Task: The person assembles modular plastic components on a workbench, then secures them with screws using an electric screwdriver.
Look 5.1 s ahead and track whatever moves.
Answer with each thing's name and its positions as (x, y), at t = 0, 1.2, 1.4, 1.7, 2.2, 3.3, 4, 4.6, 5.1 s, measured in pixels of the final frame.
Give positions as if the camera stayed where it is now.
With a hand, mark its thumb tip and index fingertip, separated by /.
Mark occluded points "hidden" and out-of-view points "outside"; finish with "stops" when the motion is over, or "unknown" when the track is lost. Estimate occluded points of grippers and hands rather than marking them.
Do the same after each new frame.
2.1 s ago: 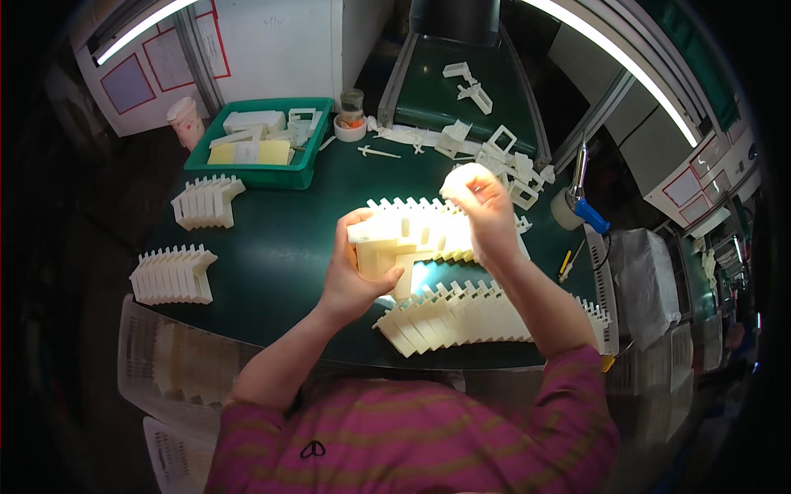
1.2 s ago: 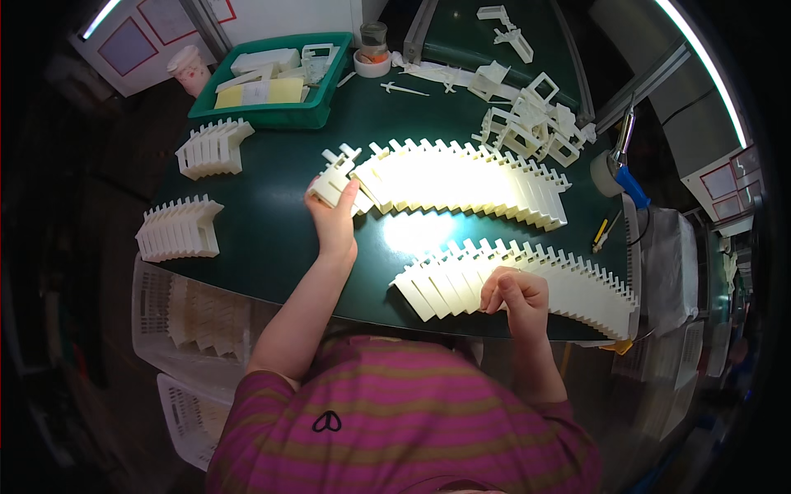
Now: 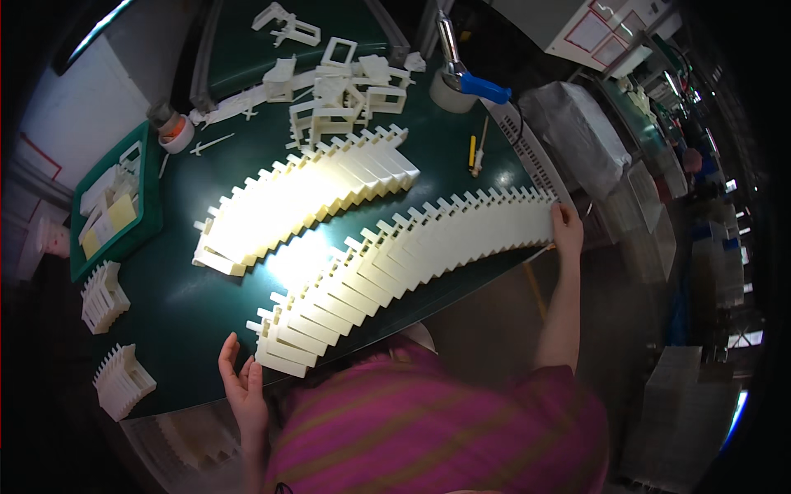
longer row of nested white plastic parts: (402, 257) (382, 272) stops
white plastic bracket: hidden (174, 192) (190, 200) (186, 205) (198, 183) (187, 238) (215, 266) stops
white plastic bracket: (279, 79) (279, 79) (279, 79) (300, 61) (227, 155) (213, 217) (284, 280) (268, 369) (268, 369)
left hand: (252, 363)/(228, 334) (161, 174)/(196, 152) (158, 190)/(187, 178) (199, 217)/(175, 185) (224, 194)/(176, 170) (187, 232)/(175, 212) (212, 260)/(180, 257) (278, 376)/(249, 349) (206, 310)/(194, 279)
right hand: (557, 204)/(560, 202) (197, 204)/(191, 180) (248, 143)/(218, 110) (298, 78)/(301, 52) (218, 127)/(208, 149) (240, 258)/(230, 241) (308, 323)/(302, 313) (313, 290)/(302, 289) (321, 103)/(315, 87)

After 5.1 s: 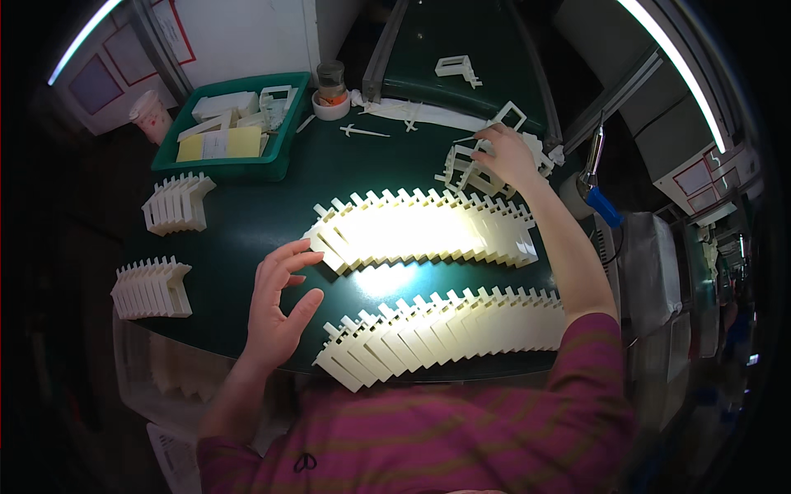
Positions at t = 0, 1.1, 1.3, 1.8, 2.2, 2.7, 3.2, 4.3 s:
white plastic bracket: (492, 148) (358, 175) (356, 188) (353, 193) (365, 224) (336, 239) (266, 263) (305, 257)
white plastic bracket: hidden hidden (460, 157) (416, 211) (405, 223) (380, 230) (354, 341) (323, 366)
left hand: (316, 290)/(318, 256) (371, 206)/(349, 149) (370, 220)/(346, 159) (372, 214)/(353, 181) (392, 247)/(354, 187) (366, 256)/(329, 202) (273, 254)/(264, 248) (297, 363)/(285, 331)
right hand: (477, 154)/(477, 136) (435, 165)/(426, 132) (471, 149)/(470, 140) (414, 189)/(411, 182) (395, 215)/(386, 211) (381, 228)/(380, 211) (376, 379)/(375, 371) (435, 266)/(437, 255)

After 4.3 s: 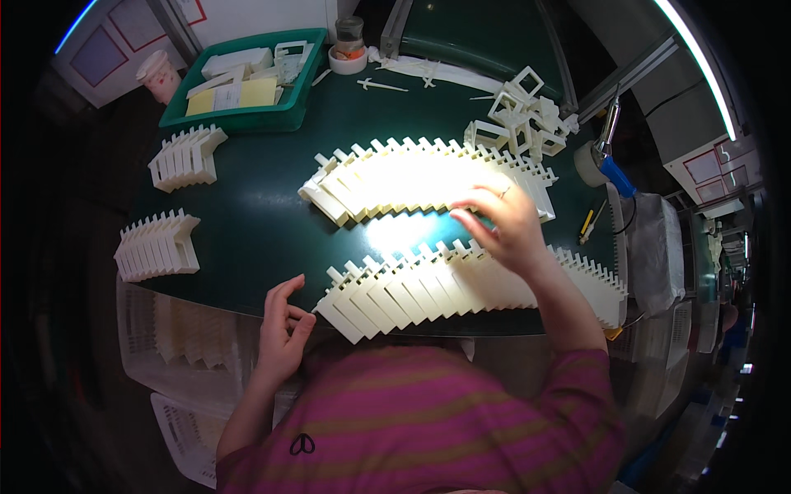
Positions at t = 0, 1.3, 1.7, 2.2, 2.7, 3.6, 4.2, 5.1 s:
longer row of nested white plastic parts: (470, 284) (470, 284) (470, 284) (470, 284) (470, 284) (466, 284) (473, 278) (445, 257)
white plastic bracket: (486, 136) (409, 126) (404, 127) (417, 174) (414, 187) (327, 198) (327, 198) hidden
white plastic bracket: hidden (519, 98) (447, 106) (448, 172) (443, 188) (304, 323) (298, 321) (266, 283)
left hand: (311, 314)/(300, 279) (414, 142)/(401, 114) (396, 120)/(402, 107) (430, 173)/(415, 140) (430, 196)/(411, 154) (304, 318)/(275, 288) (298, 320)/(278, 282) (237, 264)/(219, 235)
right hand: (462, 212)/(465, 200) (520, 114)/(529, 92) (463, 111)/(460, 92) (429, 157)/(428, 135) (431, 172)/(425, 153) (636, 271)/(635, 265) (615, 294)/(609, 300) (638, 265)/(638, 265)

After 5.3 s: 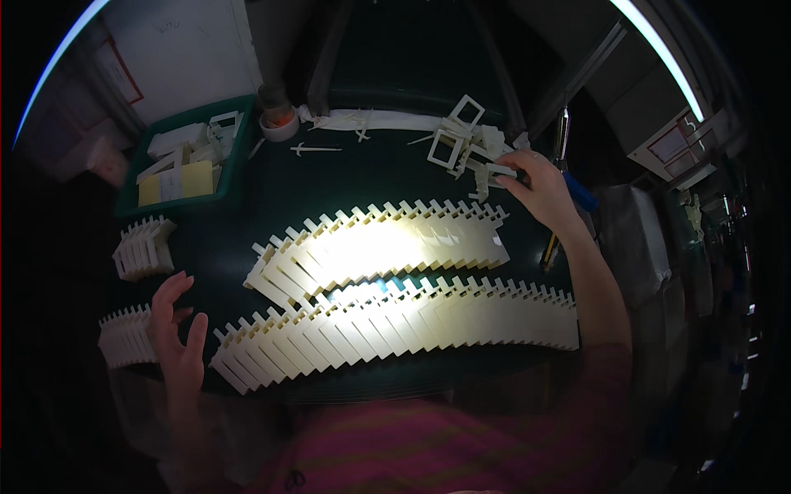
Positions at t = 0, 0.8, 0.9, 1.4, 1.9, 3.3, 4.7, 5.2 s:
bunch of white plastic brackets: (457, 138) (394, 141) (385, 138) (370, 151) (350, 141) (357, 225) (228, 271) (275, 246)
white plastic bracket: hidden hidden hidden hidden hidden hidden (534, 190) (531, 215)
left hand: (204, 319)/(190, 283) (380, 164)/(384, 112) (371, 164)/(369, 116) (329, 157)/(332, 115) (353, 142)/(343, 133) (364, 257)/(354, 221) (236, 265)/(221, 261) (276, 241)/(267, 240)
right hand: (507, 181)/(506, 164) (383, 131)/(390, 115) (386, 114)/(386, 112) (402, 130)/(395, 125) (379, 174)/(370, 159) (362, 230)/(345, 222) (530, 199)/(525, 191) (518, 228)/(518, 219)

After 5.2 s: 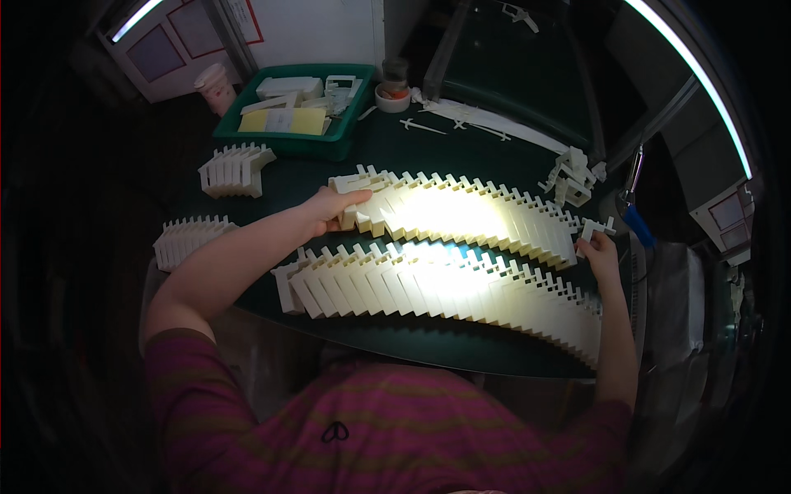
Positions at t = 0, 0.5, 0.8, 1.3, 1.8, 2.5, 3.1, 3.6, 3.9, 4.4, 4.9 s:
shorter curved row of nested white plastic parts: (467, 214) (467, 214) (467, 214) (467, 214) (467, 214) (467, 214) (467, 214) (471, 213) (476, 213) (498, 205) (498, 205)
bunch of white plastic brackets: (361, 201) (281, 179) (258, 269) hidden hidden hidden hidden hidden hidden hidden hidden
white plastic bracket: (593, 232) (609, 228) (499, 251) (374, 288) (276, 293) (281, 294) hidden hidden hidden hidden hidden
stack of white plastic brackets: hidden hidden hidden hidden hidden hidden (570, 176) (570, 176) (570, 176) (570, 176) (564, 129)
left hand: (367, 194)/(355, 194) (281, 163)/(284, 178) (253, 254)/(255, 254) (307, 324)/(285, 270) (266, 286)/(261, 275) (305, 308)/(290, 284) (363, 188)/(352, 181) (371, 203)/(355, 188) (376, 198)/(364, 183) (405, 166)/(391, 133) (431, 159)/(426, 126)
right hand: (580, 241)/(581, 235) (604, 232)/(601, 228) (516, 269)/(503, 259) (378, 329)/(379, 319) (336, 323)/(326, 310) (327, 314)/(310, 287) (410, 232)/(393, 211) (438, 229)/(431, 198) (572, 239)/(584, 242) (586, 204)/(590, 188) (570, 141)/(570, 128)

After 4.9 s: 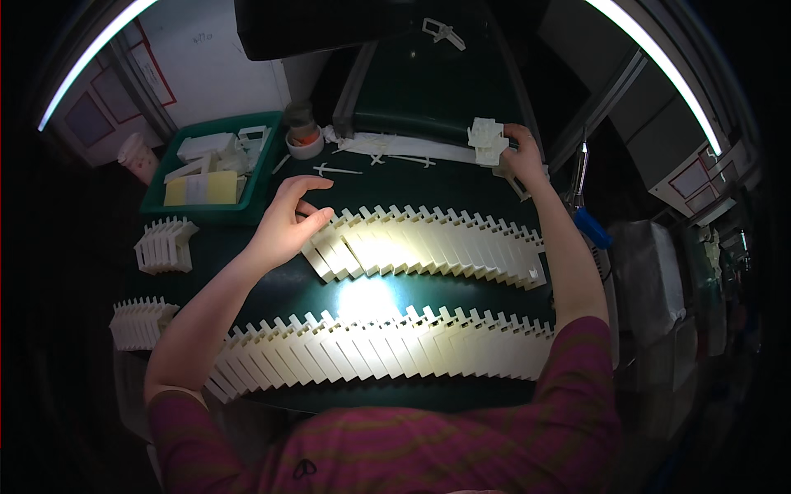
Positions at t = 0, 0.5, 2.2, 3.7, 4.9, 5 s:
stack of white plastic brackets: (488, 141) (397, 196) (278, 217) (328, 231) (338, 248) (339, 251)
white plastic bracket: hidden (510, 178) (505, 169) (330, 239) (336, 261) (337, 264)
white plastic bracket: hidden hidden hidden (513, 176) (384, 247) (386, 250)
left hand: (332, 217)/(325, 179) (396, 198)/(381, 166) (272, 214)/(272, 207) (335, 258)/(312, 200) (335, 277)/(310, 213) (335, 279)/(309, 213)
right hand: (498, 152)/(496, 137) (397, 193)/(388, 186) (502, 175)/(513, 155) (509, 185)/(516, 162) (383, 288)/(368, 280) (381, 293)/(365, 277)

